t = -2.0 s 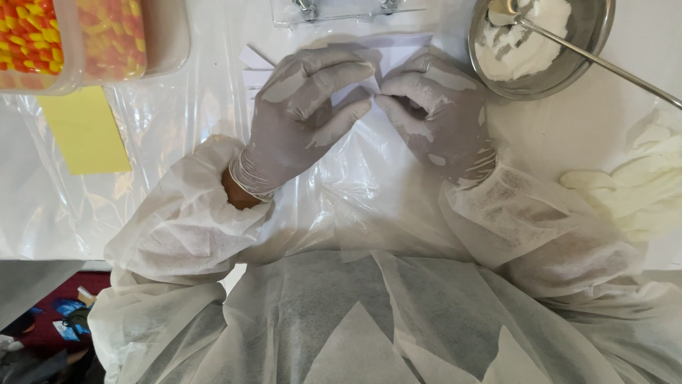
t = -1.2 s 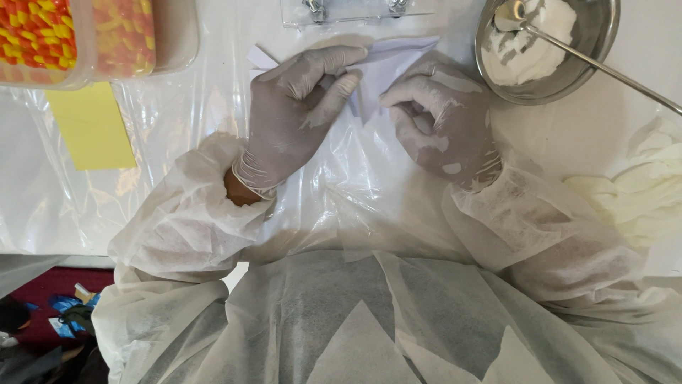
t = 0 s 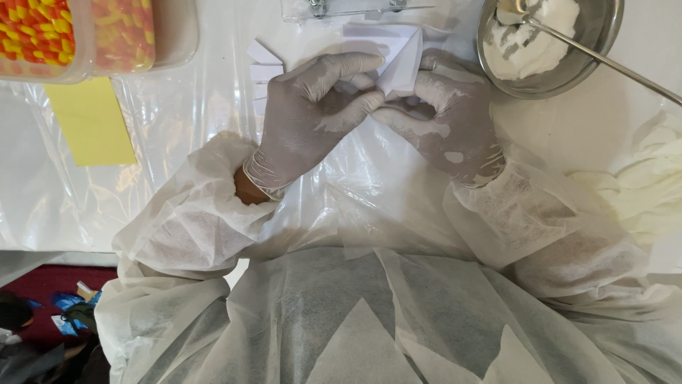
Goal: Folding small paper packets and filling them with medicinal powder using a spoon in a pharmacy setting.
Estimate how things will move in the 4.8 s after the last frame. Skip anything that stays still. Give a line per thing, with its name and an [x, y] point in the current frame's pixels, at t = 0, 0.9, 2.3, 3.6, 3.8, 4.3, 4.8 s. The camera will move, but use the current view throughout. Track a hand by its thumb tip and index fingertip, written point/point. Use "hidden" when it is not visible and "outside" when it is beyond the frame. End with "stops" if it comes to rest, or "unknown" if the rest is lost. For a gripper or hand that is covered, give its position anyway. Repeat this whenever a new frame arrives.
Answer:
white paper sheet: [392, 70] [386, 70] [396, 91] [403, 154] [401, 156] [405, 150] [408, 148]
long metal spoon: [602, 59] [602, 59] [602, 59] [610, 66] [625, 53] [663, 52] [661, 59]
left hand: [383, 93]/[377, 61] [397, 92]/[356, 58] [377, 105]/[384, 74] [376, 138]/[387, 134] [363, 134]/[386, 134] [378, 132]/[389, 126] [376, 122]/[388, 126]
right hand: [367, 98]/[389, 105] [407, 100]/[413, 116] [455, 102]/[419, 98] [645, 97]/[611, 93] outside/[643, 46] outside/[676, 52] outside/[675, 51]

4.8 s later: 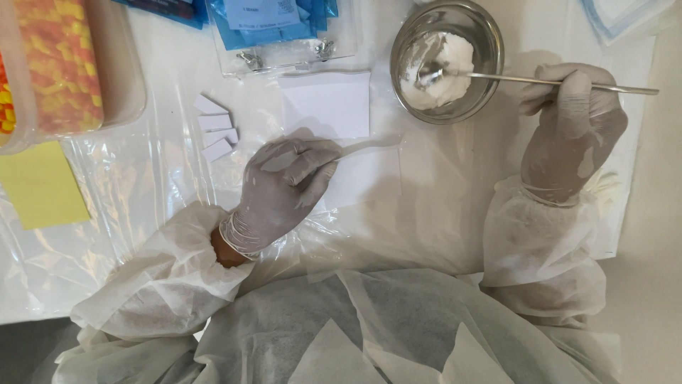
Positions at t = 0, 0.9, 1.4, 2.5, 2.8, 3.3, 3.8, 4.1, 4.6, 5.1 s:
long metal spoon: [538, 81] [514, 90] [519, 87] [526, 85] [526, 85] [527, 85] [528, 85] [530, 85] [532, 84] [507, 143]
right hand: [576, 76]/[545, 74] [553, 78]/[525, 85] [555, 79]/[529, 83] [558, 84]/[531, 81] [560, 85]/[532, 81] [561, 83]/[532, 80] [561, 84]/[532, 80] [561, 84]/[533, 80] [566, 83]/[539, 81] [562, 136]/[532, 139]

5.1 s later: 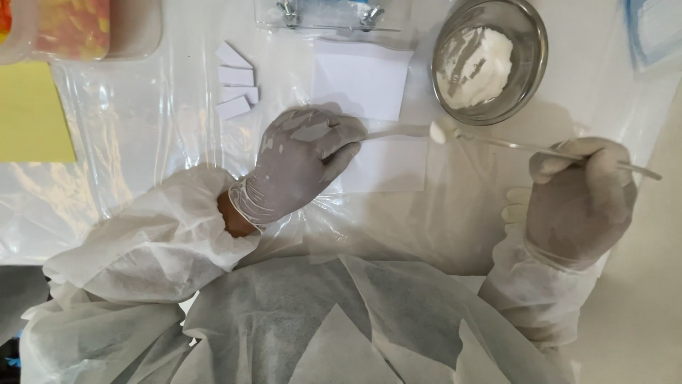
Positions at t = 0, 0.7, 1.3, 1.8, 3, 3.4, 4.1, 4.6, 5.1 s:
long metal spoon: [546, 150] [505, 171] [537, 91] stops
left hand: [356, 135]/[360, 131] [355, 137]/[358, 133] [351, 138]/[352, 139] [359, 143]/[350, 143] [349, 140]/[341, 136] [350, 140]/[341, 137] [358, 149]/[347, 134] [368, 163]/[361, 133] [361, 156]/[347, 150]
right hand: [601, 151]/[569, 150] [552, 169]/[520, 166] [554, 110]/[552, 84] [446, 182]/[452, 169] [387, 187]/[386, 167] [399, 173]/[393, 165] [398, 159]/[403, 155] [393, 160]/[409, 157] [408, 164]/[420, 159]

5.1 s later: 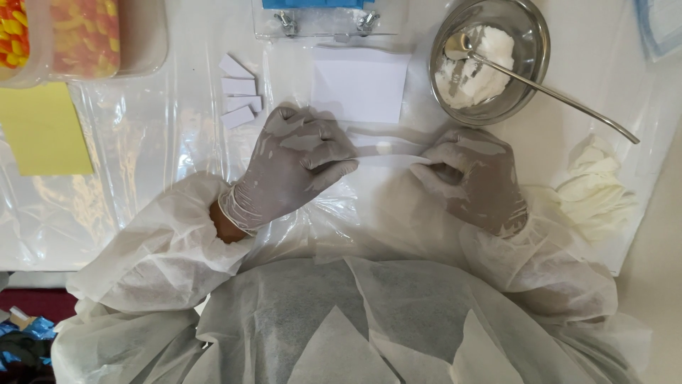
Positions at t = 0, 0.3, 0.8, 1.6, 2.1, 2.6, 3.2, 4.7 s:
left hand: [363, 158]/[349, 152] [361, 153]/[349, 147] [359, 149]/[341, 149] [362, 148]/[342, 151] [357, 146]/[338, 144] [353, 148]/[334, 142] [354, 153]/[345, 147] [354, 152]/[332, 154]
right hand: [410, 164]/[422, 159] [414, 164]/[423, 161] [414, 162]/[426, 162] [414, 154]/[426, 160] [416, 153]/[429, 161] [413, 155]/[427, 157] [413, 165]/[436, 142] [417, 158]/[424, 157]

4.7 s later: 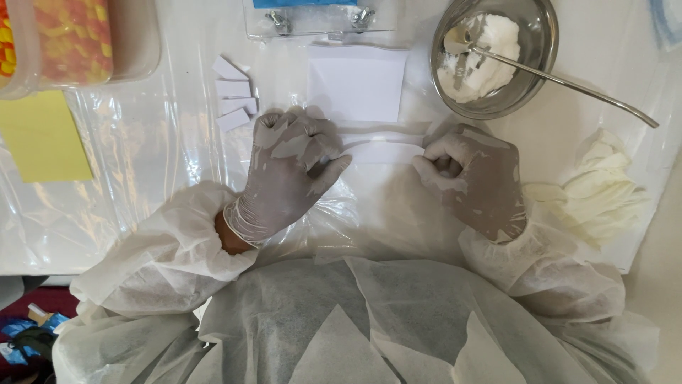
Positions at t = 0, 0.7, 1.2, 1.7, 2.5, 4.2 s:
left hand: [351, 152]/[329, 155] [351, 151]/[329, 152] [349, 153]/[328, 154] [350, 150]/[329, 154] [349, 149]/[330, 153] [314, 146]/[298, 153]
right hand: [416, 157]/[424, 156] [416, 153]/[422, 154] [420, 165]/[427, 148] [414, 151]/[425, 158] [416, 146]/[429, 159] [410, 150]/[391, 159]

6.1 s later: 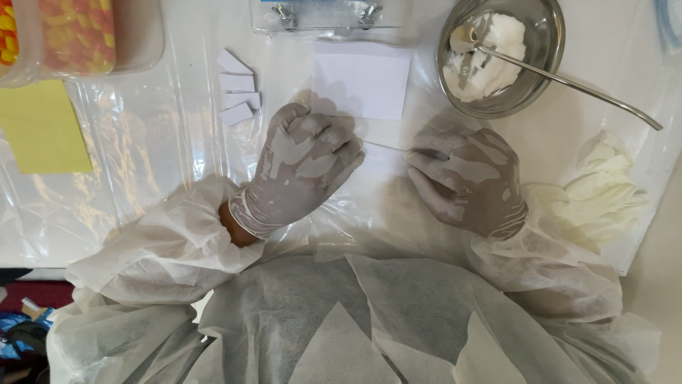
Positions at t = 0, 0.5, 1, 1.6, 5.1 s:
left hand: [311, 106]/[287, 149] [333, 134]/[342, 124] [317, 109]/[297, 131] [310, 114]/[295, 129] [313, 123]/[305, 132]
right hand: [438, 150]/[434, 153] [444, 140]/[438, 145] [395, 158]/[397, 146] [392, 163]/[393, 162] [414, 266]/[394, 257]

